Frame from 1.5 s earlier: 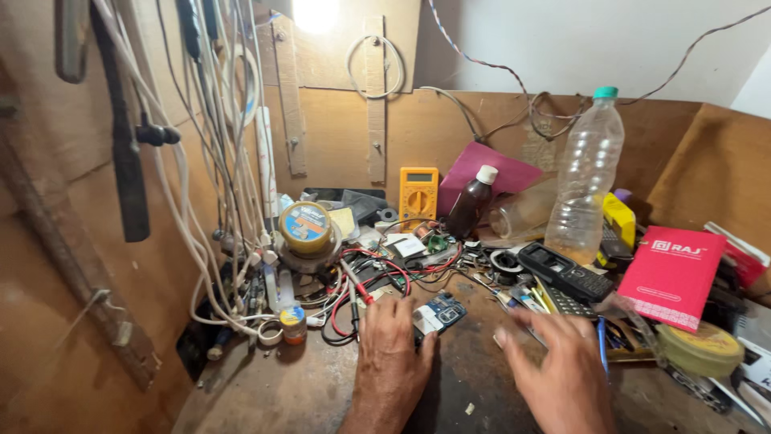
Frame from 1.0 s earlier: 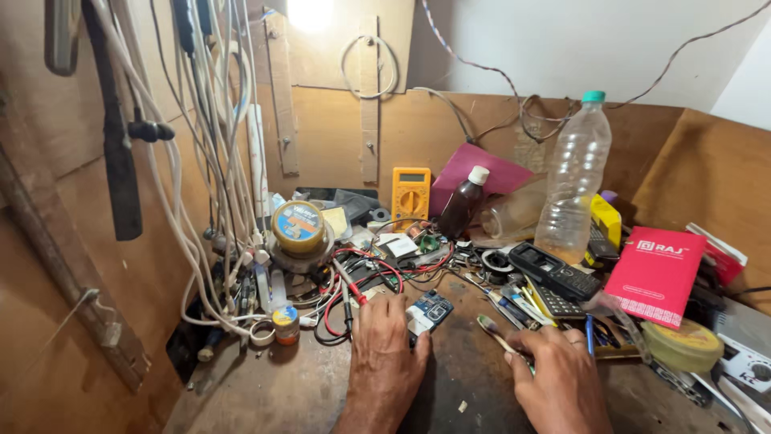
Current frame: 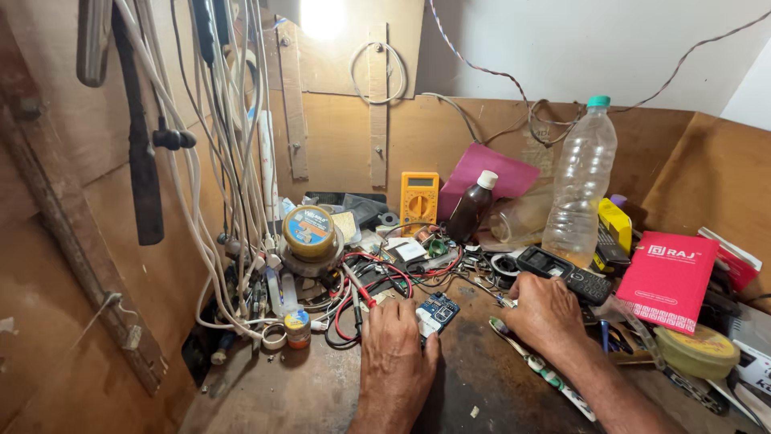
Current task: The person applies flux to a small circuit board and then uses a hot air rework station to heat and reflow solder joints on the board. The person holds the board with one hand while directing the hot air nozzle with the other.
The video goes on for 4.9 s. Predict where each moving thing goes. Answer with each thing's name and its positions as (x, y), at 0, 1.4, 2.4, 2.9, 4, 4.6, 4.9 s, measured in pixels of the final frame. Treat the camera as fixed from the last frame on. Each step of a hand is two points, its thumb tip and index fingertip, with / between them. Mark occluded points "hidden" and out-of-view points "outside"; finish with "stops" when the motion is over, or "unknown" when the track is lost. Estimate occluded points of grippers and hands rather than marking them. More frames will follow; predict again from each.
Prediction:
dark-handled metal tip tool: (511, 303) (496, 320) (485, 335) (474, 334) (489, 339) (499, 316) (503, 309)
yellow flux jar: (311, 241) (311, 241) (311, 241) (311, 241) (311, 241) (313, 230) (313, 225)
round lid with blue label: (308, 228) (308, 228) (308, 228) (308, 228) (308, 228) (310, 215) (310, 210)
left hand: (433, 338)/(412, 313) (430, 337)/(405, 290) (428, 337)/(406, 294) (428, 340)/(407, 299) (434, 346)/(409, 305) (343, 245)/(312, 193) (323, 238)/(314, 207)
right hand: (502, 308)/(519, 296) (493, 323)/(492, 308) (478, 336)/(479, 324) (474, 334)/(476, 324) (470, 333)/(483, 322) (489, 315)/(492, 295) (497, 308)/(500, 296)

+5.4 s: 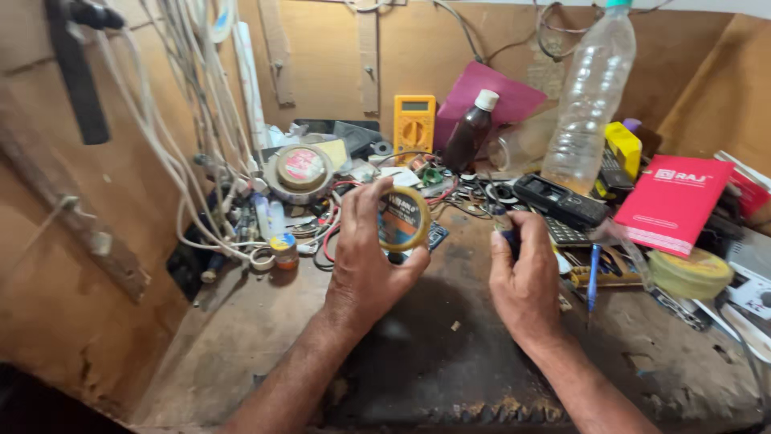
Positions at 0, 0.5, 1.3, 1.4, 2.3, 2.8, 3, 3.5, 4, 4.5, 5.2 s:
dark-handled metal tip tool: (505, 229) (497, 234) (428, 212) (433, 207) (434, 206) (460, 181) (466, 176) (424, 167) (455, 213) (420, 227) (443, 233)
yellow flux jar: (396, 222) (399, 237) (397, 232) (396, 234) (399, 239) (393, 229) (374, 221) (350, 215) (366, 215) (371, 219) (371, 222)
round lid with blue label: (402, 218) (410, 229) (409, 227) (409, 226) (409, 224) (421, 206) (434, 197) (410, 186) (389, 192) stops
left hand: (418, 247)/(386, 178) (418, 254)/(373, 179) (415, 261)/(391, 197) (416, 258)/(394, 200) (420, 260)/(397, 204) (419, 259)/(387, 198) (404, 243)/(360, 191) (383, 228)/(323, 189) (383, 243)/(348, 186) stops
right hand: (499, 234)/(510, 222) (470, 234)/(479, 220) (398, 259)/(416, 220) (398, 255)/(405, 227) (396, 244)/(417, 234) (409, 208)/(419, 206) (413, 203)/(440, 195) (383, 197)/(419, 172) (446, 220)/(439, 197) (409, 235)/(407, 214) (448, 231)/(435, 230)

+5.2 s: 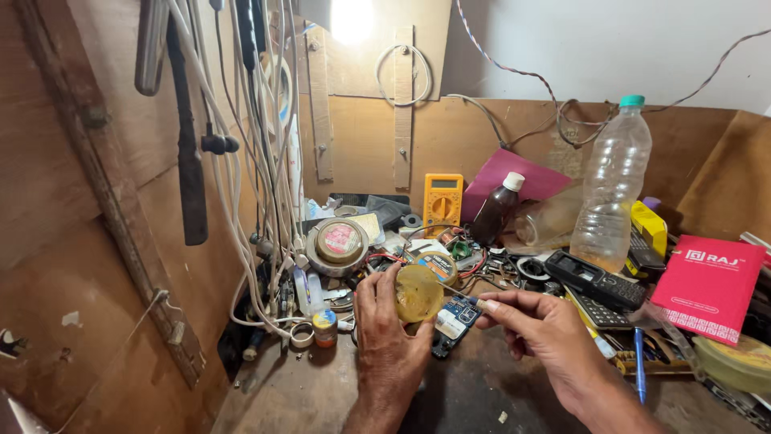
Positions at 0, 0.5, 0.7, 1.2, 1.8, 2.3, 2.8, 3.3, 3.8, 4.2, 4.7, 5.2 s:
dark-handled metal tip tool: (484, 306) (490, 279) (497, 289) (451, 240) (455, 267) (453, 273) (514, 290) (513, 285) (513, 280) (515, 320) (515, 332) (508, 334)
yellow flux jar: (416, 294) (414, 291) (407, 291) (404, 287) (411, 290) (414, 289) (414, 297) (414, 254) (405, 252) stops
round lid with blue label: (434, 268) (434, 268) (434, 268) (436, 264) (425, 276) (425, 285) (418, 294) (420, 250) (404, 243) stops
left hand: (430, 318)/(395, 264) (429, 317)/(391, 267) (428, 307)/(382, 264) (427, 305)/(377, 266) (435, 292)/(392, 256) (424, 304)/(386, 253) (405, 289)/(377, 265) (410, 236)/(400, 225) (416, 264)/(406, 238) (460, 341)/(439, 297) (452, 331)/(434, 292) (453, 334)/(433, 292)
right hand: (490, 305)/(475, 302) (493, 275)/(482, 269) (497, 278)/(493, 271) (425, 284)/(448, 242) (427, 303)/(430, 257) (431, 318)/(430, 264) (478, 280)/(483, 272) (499, 285)/(508, 263) (511, 284)/(509, 279) (505, 318)/(510, 308) (503, 331)/(509, 318) (495, 331)/(498, 315)

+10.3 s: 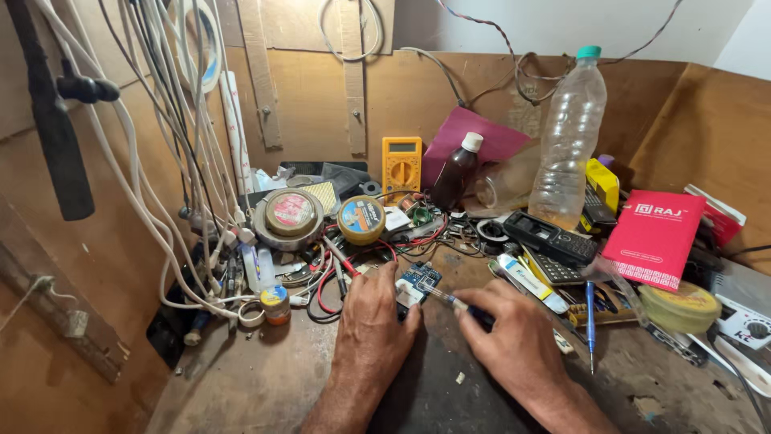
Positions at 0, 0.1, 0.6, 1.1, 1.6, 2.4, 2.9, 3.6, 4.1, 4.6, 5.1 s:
small blue circuit board: (414, 286) (415, 290) (416, 290) (425, 297) (405, 315) stops
dark-handled metal tip tool: (464, 307) (471, 316) (488, 298) (497, 291) (498, 292) hidden hidden (504, 320) stops
left hand: (414, 311)/(392, 265) (416, 310)/(392, 263) (419, 314)/(395, 263) (419, 313)/(409, 260) (446, 310)/(432, 247) outside (53, 192)/outside outside outside outside outside
right hand: (463, 314)/(463, 300) (465, 319)/(462, 300) (484, 302)/(495, 290) (489, 297)/(506, 279) (488, 295)/(503, 275) (466, 287)/(482, 248) (368, 309)/(401, 208) (410, 320)/(425, 245) (418, 335)/(427, 275) (424, 300)/(443, 214) (459, 242)/(511, 148)

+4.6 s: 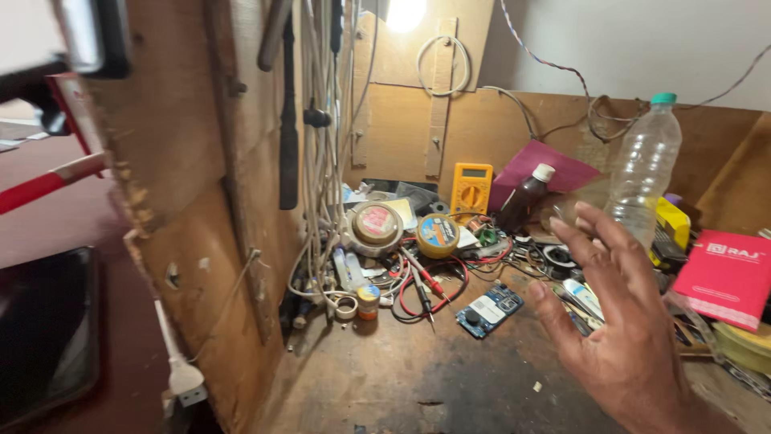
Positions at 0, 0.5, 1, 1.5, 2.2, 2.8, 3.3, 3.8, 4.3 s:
small blue circuit board: (489, 310) (489, 310) (489, 310) (489, 310) (489, 310) (489, 310) (489, 310) (490, 326) (496, 308)
hot air gun with red hose: (24, 84) (55, 173) (110, 326) outside (604, 315) (544, 247) (514, 229) (491, 228) (491, 232)
left hand: (93, 167)/(53, 166) (98, 162)/(58, 165) (146, 210)/(100, 218) (220, 325)/(159, 344) (541, 328)/(484, 341) (598, 342)/(575, 284) (510, 226)/(502, 217) (489, 192)/(483, 202) (487, 193)/(484, 210)
right hand: (533, 291)/(558, 223) (544, 253)/(599, 176) (577, 254)/(637, 190) (592, 253)/(658, 193) (608, 333)/(645, 235) (530, 269)/(547, 229) (537, 261)/(562, 217) (508, 324)/(494, 285) (498, 323)/(504, 282)

